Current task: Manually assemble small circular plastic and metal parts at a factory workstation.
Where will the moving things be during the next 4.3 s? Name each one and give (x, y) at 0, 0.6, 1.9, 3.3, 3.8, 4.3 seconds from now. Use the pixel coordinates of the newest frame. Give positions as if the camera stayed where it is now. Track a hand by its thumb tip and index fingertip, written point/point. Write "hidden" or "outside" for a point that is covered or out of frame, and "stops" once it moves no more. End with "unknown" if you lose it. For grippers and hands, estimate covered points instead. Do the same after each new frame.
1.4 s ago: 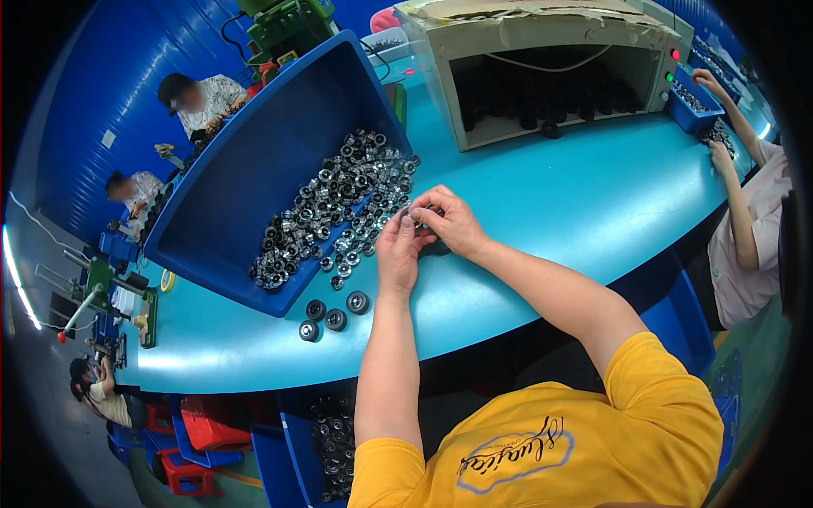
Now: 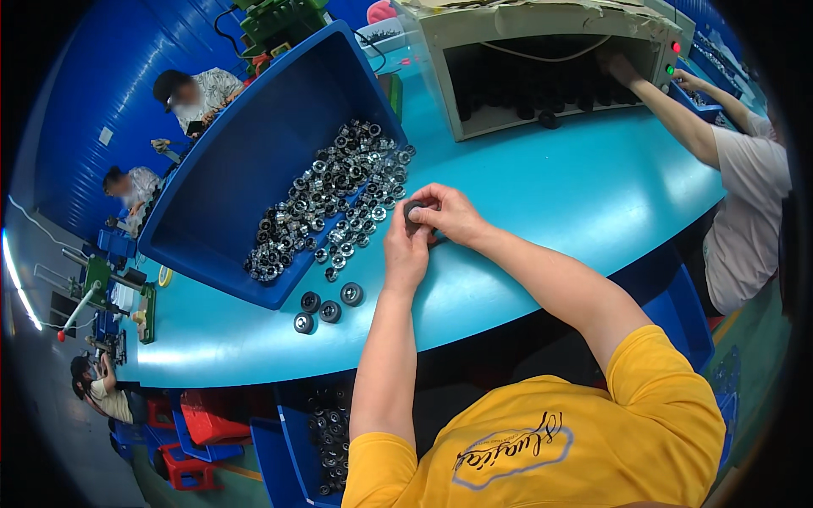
left hand: (426, 221)/(420, 201) (419, 222)/(409, 197) (421, 221)/(411, 195) (417, 220)/(406, 203) (424, 216)/(411, 197) (404, 213)/(410, 204)
right hand: (412, 214)/(412, 205) (411, 212)/(411, 204) (418, 209)/(416, 201) (418, 204)/(411, 201) (421, 200)/(413, 197) (417, 210)/(412, 201)

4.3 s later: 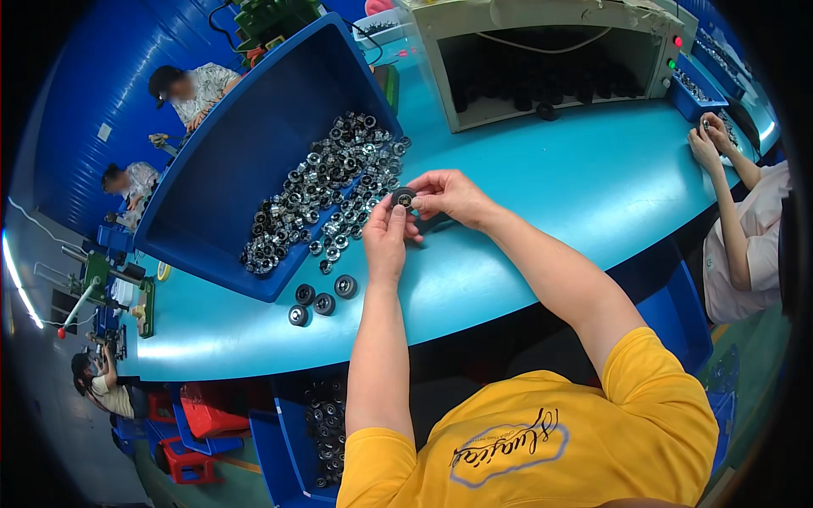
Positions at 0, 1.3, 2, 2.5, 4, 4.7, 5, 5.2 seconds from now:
group of assembled black wheels: (319, 301) (337, 301) (316, 295) (308, 343) hidden hidden hidden hidden
black rubber wheel ring: hidden hidden hidden hidden (518, 105) (395, 207) stops
left hand: (398, 205)/(404, 196) (356, 299)/(340, 286) (334, 302)/(319, 287) (322, 348)/(309, 335) (445, 231)/(439, 234) (395, 215)/(399, 212) (390, 217)/(397, 215) (388, 216)/(396, 216)
right hand: (410, 202)/(406, 193) (419, 191)/(416, 193) (419, 196)/(414, 194) (417, 196)/(412, 195) (514, 117)/(516, 110) (394, 202)/(403, 212) (396, 211)/(403, 216) (396, 216)/(404, 216)

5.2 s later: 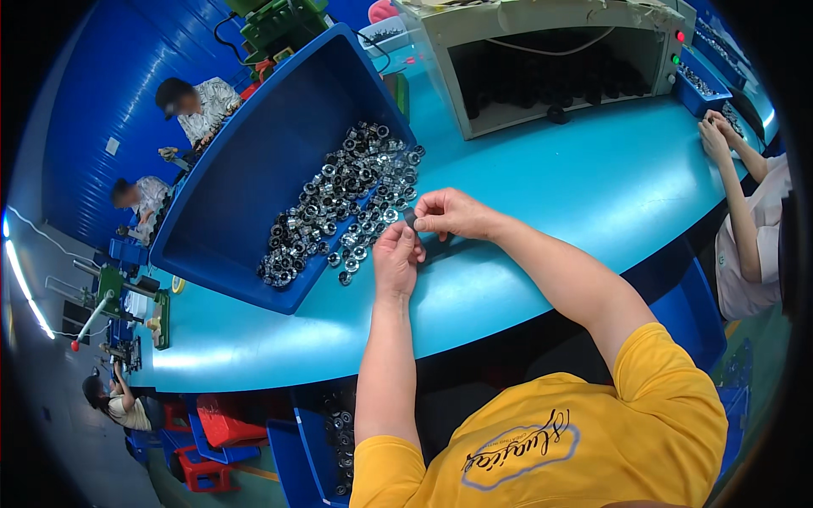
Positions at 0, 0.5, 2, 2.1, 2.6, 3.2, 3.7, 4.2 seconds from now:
black rubber wheel ring: (412, 221) (413, 226) (394, 220) (392, 221) (398, 218) stops
silver metal bearing hub: hidden hidden (412, 176) (410, 181) (408, 218) (409, 223) (405, 226) (413, 215)
left hand: (406, 227)/(414, 226) (401, 224)/(407, 218) (377, 220)/(389, 221) (377, 220)/(387, 219) (395, 223)/(395, 220) (407, 222)/(403, 213) (407, 223)/(400, 210) (397, 224)/(401, 218)
right hand: (414, 227)/(422, 226) (419, 227)/(419, 227) (413, 181)/(414, 171) (410, 190)/(413, 179) (412, 230)/(415, 216) (413, 229)/(412, 213) (413, 234)/(402, 211) (417, 225)/(410, 209)

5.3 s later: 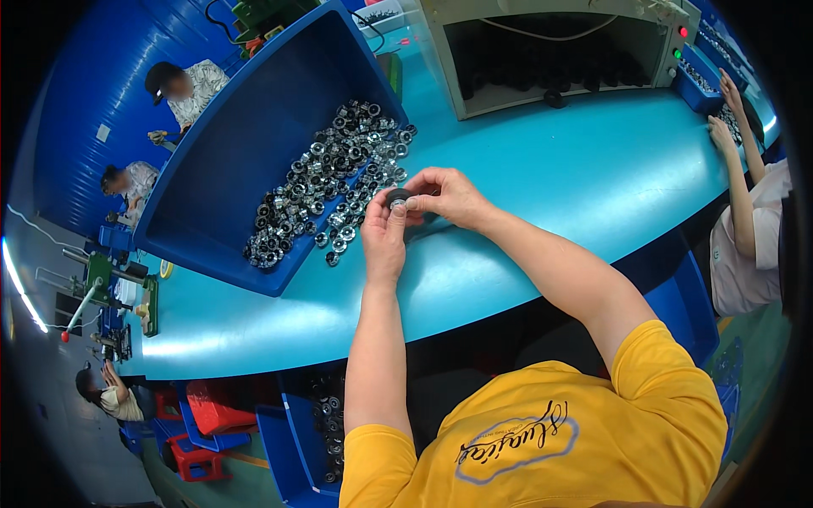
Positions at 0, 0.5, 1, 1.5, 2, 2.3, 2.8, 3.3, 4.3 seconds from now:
left hand: (402, 203)/(398, 192) (389, 205)/(386, 197) (391, 205)/(390, 193) (407, 206)/(399, 184) (416, 214)/(402, 187) (424, 215)/(402, 188) (422, 214)/(403, 190) (420, 213)/(407, 189) (386, 204)/(399, 200)

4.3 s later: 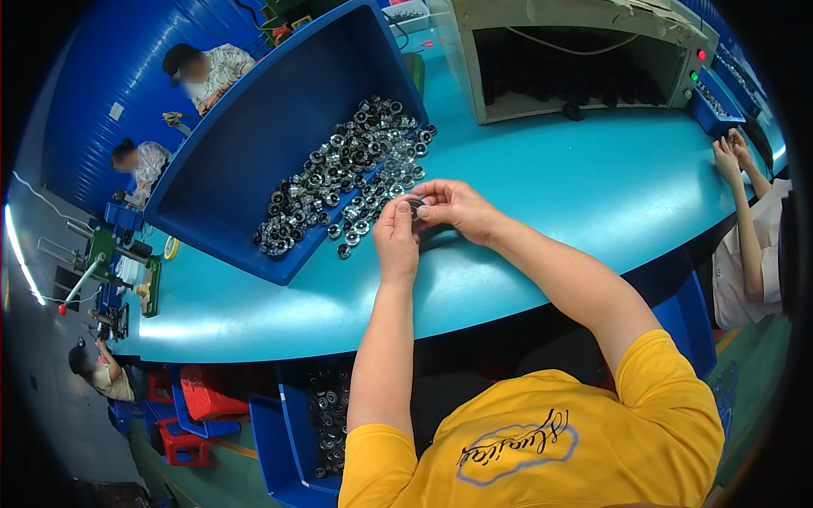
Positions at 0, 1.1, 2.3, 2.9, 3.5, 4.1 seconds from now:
black rubber wheel ring: (414, 210) (426, 206) (421, 204) (435, 206) (318, 291) (318, 291)
black rubber wheel ring: (573, 112) (573, 112) (573, 112) (576, 112) (446, 190) (431, 191)
silver metal bearing hub: (415, 211) hidden (421, 204) (436, 203) (318, 290) (317, 290)
left hand: (404, 201)/(416, 198) (429, 217)/(424, 189) (427, 215)/(414, 193) (438, 215)/(427, 195) (325, 295)/(303, 278) (431, 207)/(428, 204)
right hand: (418, 212)/(412, 196) (426, 200)/(428, 186) (426, 193)/(421, 191) (570, 121)/(575, 115) (446, 197)/(451, 197) (431, 191)/(434, 201)

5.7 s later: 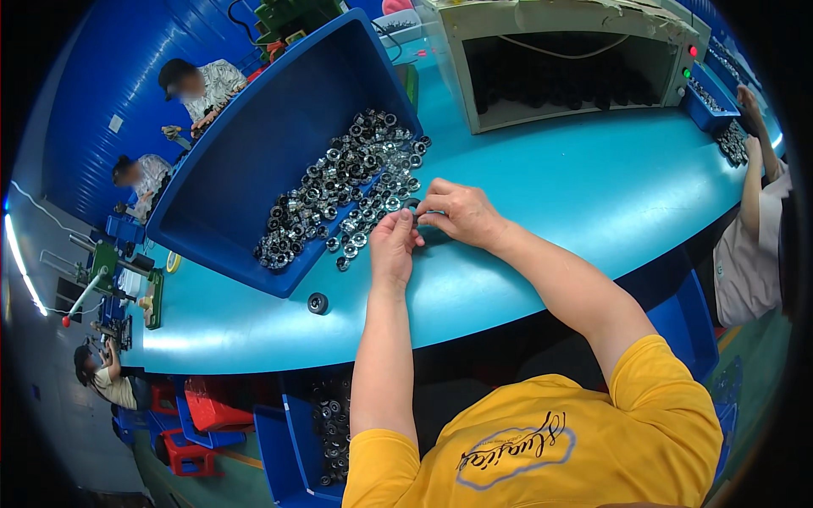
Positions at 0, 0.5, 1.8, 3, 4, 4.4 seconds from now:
silver metal bearing hub: hidden hidden (431, 204) (418, 217) (417, 219) (413, 222)
left hand: (402, 210)/(410, 214) (392, 206)/(409, 212) (429, 220)/(420, 206) (425, 214)/(416, 198) (420, 213)/(420, 199) (413, 214)/(415, 203)

